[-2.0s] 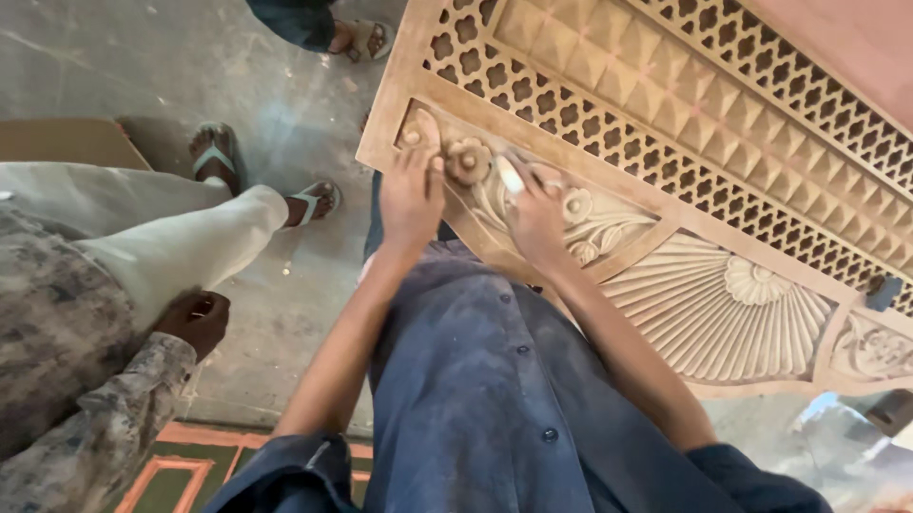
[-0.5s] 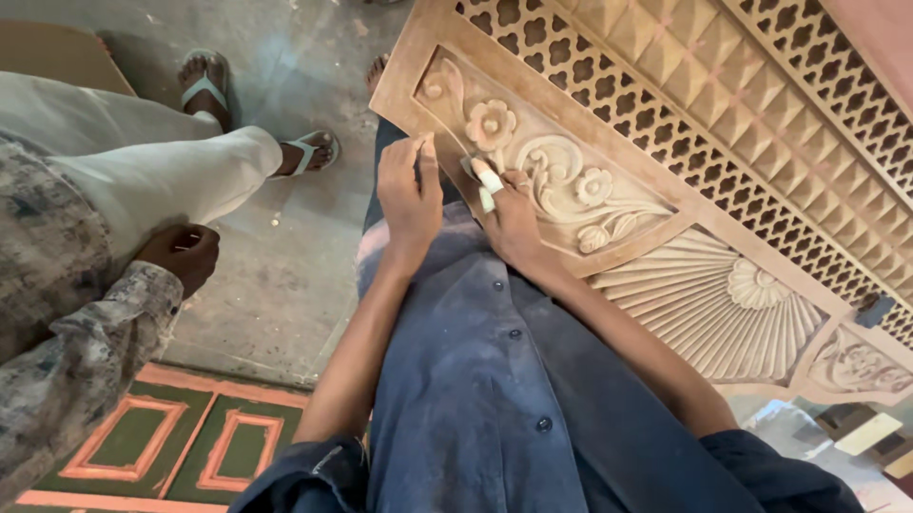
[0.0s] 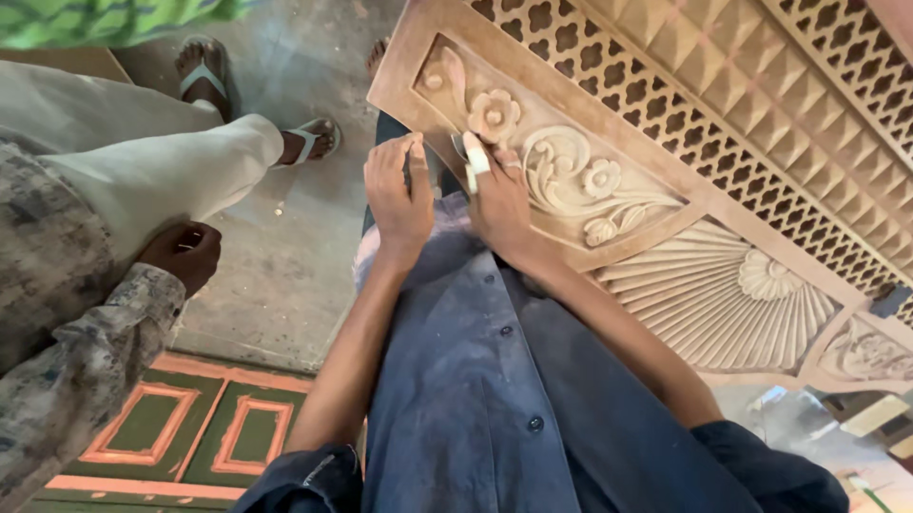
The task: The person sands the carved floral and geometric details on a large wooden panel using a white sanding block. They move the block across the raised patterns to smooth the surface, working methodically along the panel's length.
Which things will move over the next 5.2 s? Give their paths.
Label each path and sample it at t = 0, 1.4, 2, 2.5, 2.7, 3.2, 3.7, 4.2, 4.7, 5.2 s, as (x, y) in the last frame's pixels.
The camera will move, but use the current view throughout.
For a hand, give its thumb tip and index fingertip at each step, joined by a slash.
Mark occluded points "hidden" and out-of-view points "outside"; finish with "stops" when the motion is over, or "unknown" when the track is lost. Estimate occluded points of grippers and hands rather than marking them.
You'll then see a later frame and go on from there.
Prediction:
small gray sandpaper piece: (459, 145) (444, 128) (435, 118) (438, 116) (437, 122) (467, 83) (472, 71) (483, 94) (461, 79) (437, 117)
right hand: (480, 184)/(480, 145) (474, 156)/(447, 114) (474, 142)/(443, 107) (456, 152)/(451, 102) (457, 149)/(445, 102) (474, 134)/(470, 121) (478, 119)/(461, 88) (478, 123)/(467, 102) (465, 133)/(458, 98) (454, 156)/(439, 119)

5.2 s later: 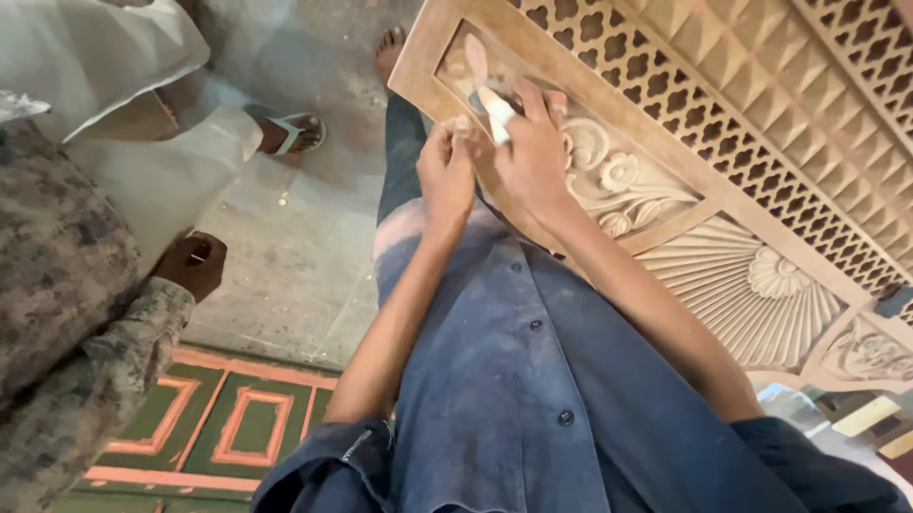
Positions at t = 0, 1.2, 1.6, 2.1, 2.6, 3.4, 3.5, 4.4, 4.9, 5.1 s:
small gray sandpaper piece: (488, 100) (492, 78) (492, 65) (484, 56) (486, 86) (481, 62) (482, 88) (494, 94) (522, 47) (514, 68)
left hand: (465, 126)/(476, 130) (444, 129)/(455, 125) (445, 126)/(451, 119) (447, 124)/(450, 118) (441, 119)/(448, 116) (440, 121)/(448, 116) (440, 119)/(449, 114) (433, 121)/(443, 118) (429, 116)/(440, 113) (429, 112)/(441, 111)
right hand: (503, 140)/(489, 102) (492, 124)/(477, 80) (483, 114)/(477, 60) (483, 108)/(467, 59) (459, 115)/(460, 56) (473, 114)/(463, 66) (468, 113)/(461, 64) (501, 128)/(483, 93) (516, 109)/(524, 98) (523, 117)/(513, 110)

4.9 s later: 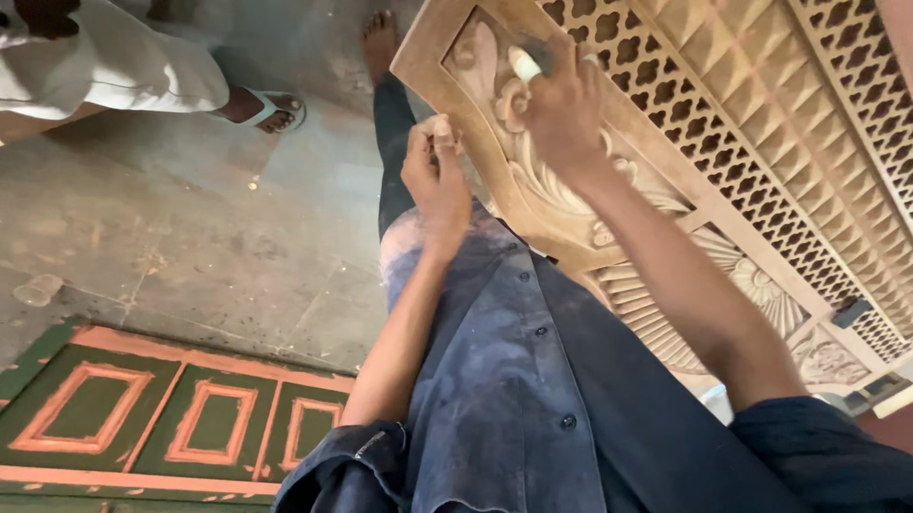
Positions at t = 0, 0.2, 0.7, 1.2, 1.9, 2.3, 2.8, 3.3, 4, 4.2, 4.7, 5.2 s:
small gray sandpaper piece: (535, 56) (526, 77) (521, 82) (538, 94) (596, 142) (570, 142) (569, 134) (567, 168) (588, 153) (569, 147) (566, 135) (550, 126)
left hand: (444, 125)/(453, 122) (443, 121)/(454, 120) (448, 121)/(457, 116) (460, 124)/(465, 119) (477, 130)/(486, 129) (486, 133)/(492, 130) (499, 137)/(502, 129) (551, 167)/(554, 156) (494, 172)/(494, 152) (505, 171)/(501, 152) (509, 165)/(503, 148) (499, 164)/(492, 148)
right hand: (526, 119)/(535, 108) (534, 127)/(523, 120) (540, 117)/(541, 105) (523, 112)/(533, 99) (592, 142)/(593, 123) (561, 178)/(557, 155) (558, 173)/(557, 165) (561, 194)/(562, 169) (577, 152)/(581, 155) (569, 159)/(575, 159) (567, 151)/(565, 140) (560, 147)/(552, 135)

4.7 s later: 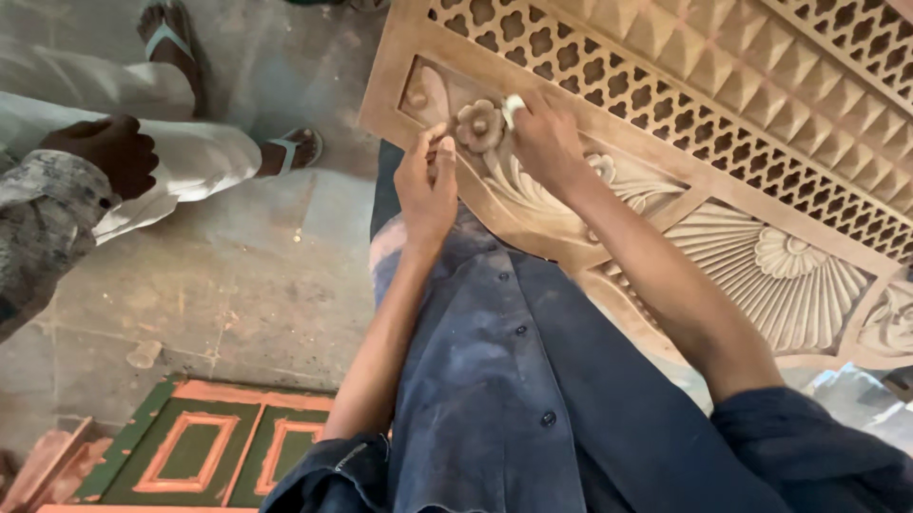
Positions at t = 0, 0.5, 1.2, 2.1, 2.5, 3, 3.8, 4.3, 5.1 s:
small gray sandpaper piece: (512, 108) (492, 101) (499, 102) (463, 121) (472, 107) (510, 118) (483, 107) (482, 106) (493, 114)
left hand: (447, 140)/(443, 126) (438, 142)/(432, 128) (434, 143)/(431, 128) (431, 137)/(430, 125) (434, 135)/(434, 127) (435, 136)/(432, 125) (429, 142)/(430, 129) (423, 139)/(430, 131) (421, 137)/(425, 127)
right hand: (516, 124)/(512, 114) (506, 120)/(495, 110) (503, 100)/(486, 101) (490, 148)/(487, 140) (463, 155)/(456, 110) (452, 159)/(474, 97) (442, 152)/(462, 96) (443, 151)/(477, 96) (437, 144)/(472, 87)

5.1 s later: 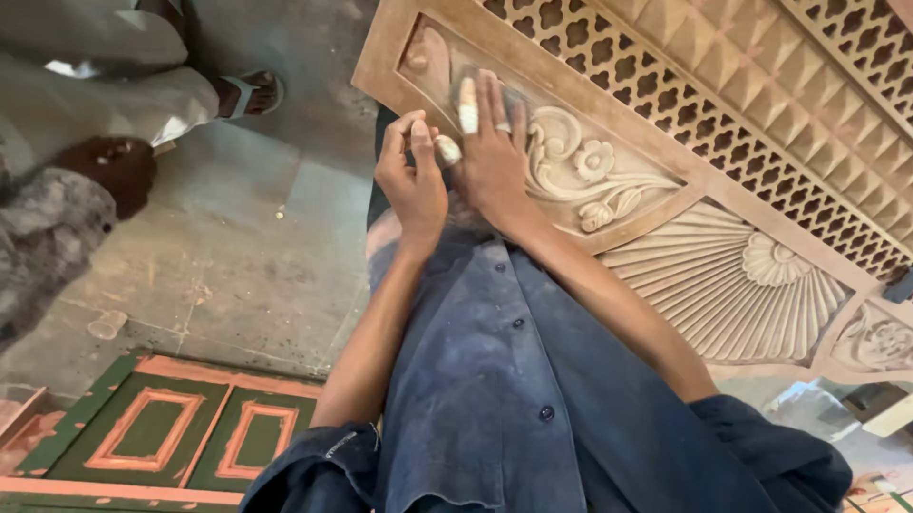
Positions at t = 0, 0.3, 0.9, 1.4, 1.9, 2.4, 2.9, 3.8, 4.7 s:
small gray sandpaper piece: (494, 101) (488, 93) (494, 140) (492, 116) (477, 70) (462, 66) (464, 58) (468, 61) (415, 114)
left hand: (417, 122)/(422, 112) (419, 124)/(420, 111) (471, 145)/(467, 135) (449, 118)/(460, 121) (413, 99)/(426, 105) (406, 96)/(420, 98) (408, 93)/(420, 96) (402, 97)/(416, 102) (388, 108)/(389, 106)
right hand: (434, 130)/(473, 71) (442, 126)/(479, 65) (515, 151)/(509, 125) (489, 101)/(491, 96) (467, 74)/(478, 83) (454, 74)/(466, 81) (455, 68)/(464, 70) (456, 73)/(473, 77) (419, 115)/(411, 117)

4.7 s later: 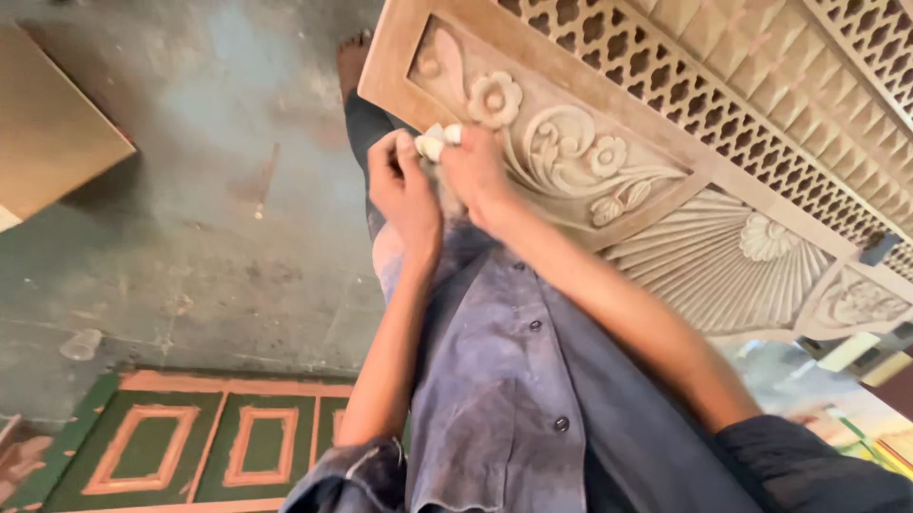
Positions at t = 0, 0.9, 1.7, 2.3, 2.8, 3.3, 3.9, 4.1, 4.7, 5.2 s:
small gray sandpaper piece: (435, 138) (452, 111) (431, 111) (428, 107) (435, 99) (445, 104) (426, 110) (429, 127) (422, 117) (424, 116)
left hand: (411, 136)/(409, 133) (441, 153)/(454, 109) (424, 156)/(438, 119) (433, 150)/(439, 119) (448, 140)/(445, 120) (446, 144)/(453, 111) (430, 157)/(443, 118) (450, 149)/(449, 125) (433, 167)/(445, 133) (439, 161)/(443, 142)
right hand: (437, 138)/(428, 141) (583, 154)/(587, 136) (540, 154)/(568, 118) (534, 147)/(563, 111) (532, 147)/(564, 108) (533, 143)/(563, 107) (527, 145)/(557, 108) (525, 146)/(553, 108) (523, 152)/(552, 114) (524, 161)/(555, 124)

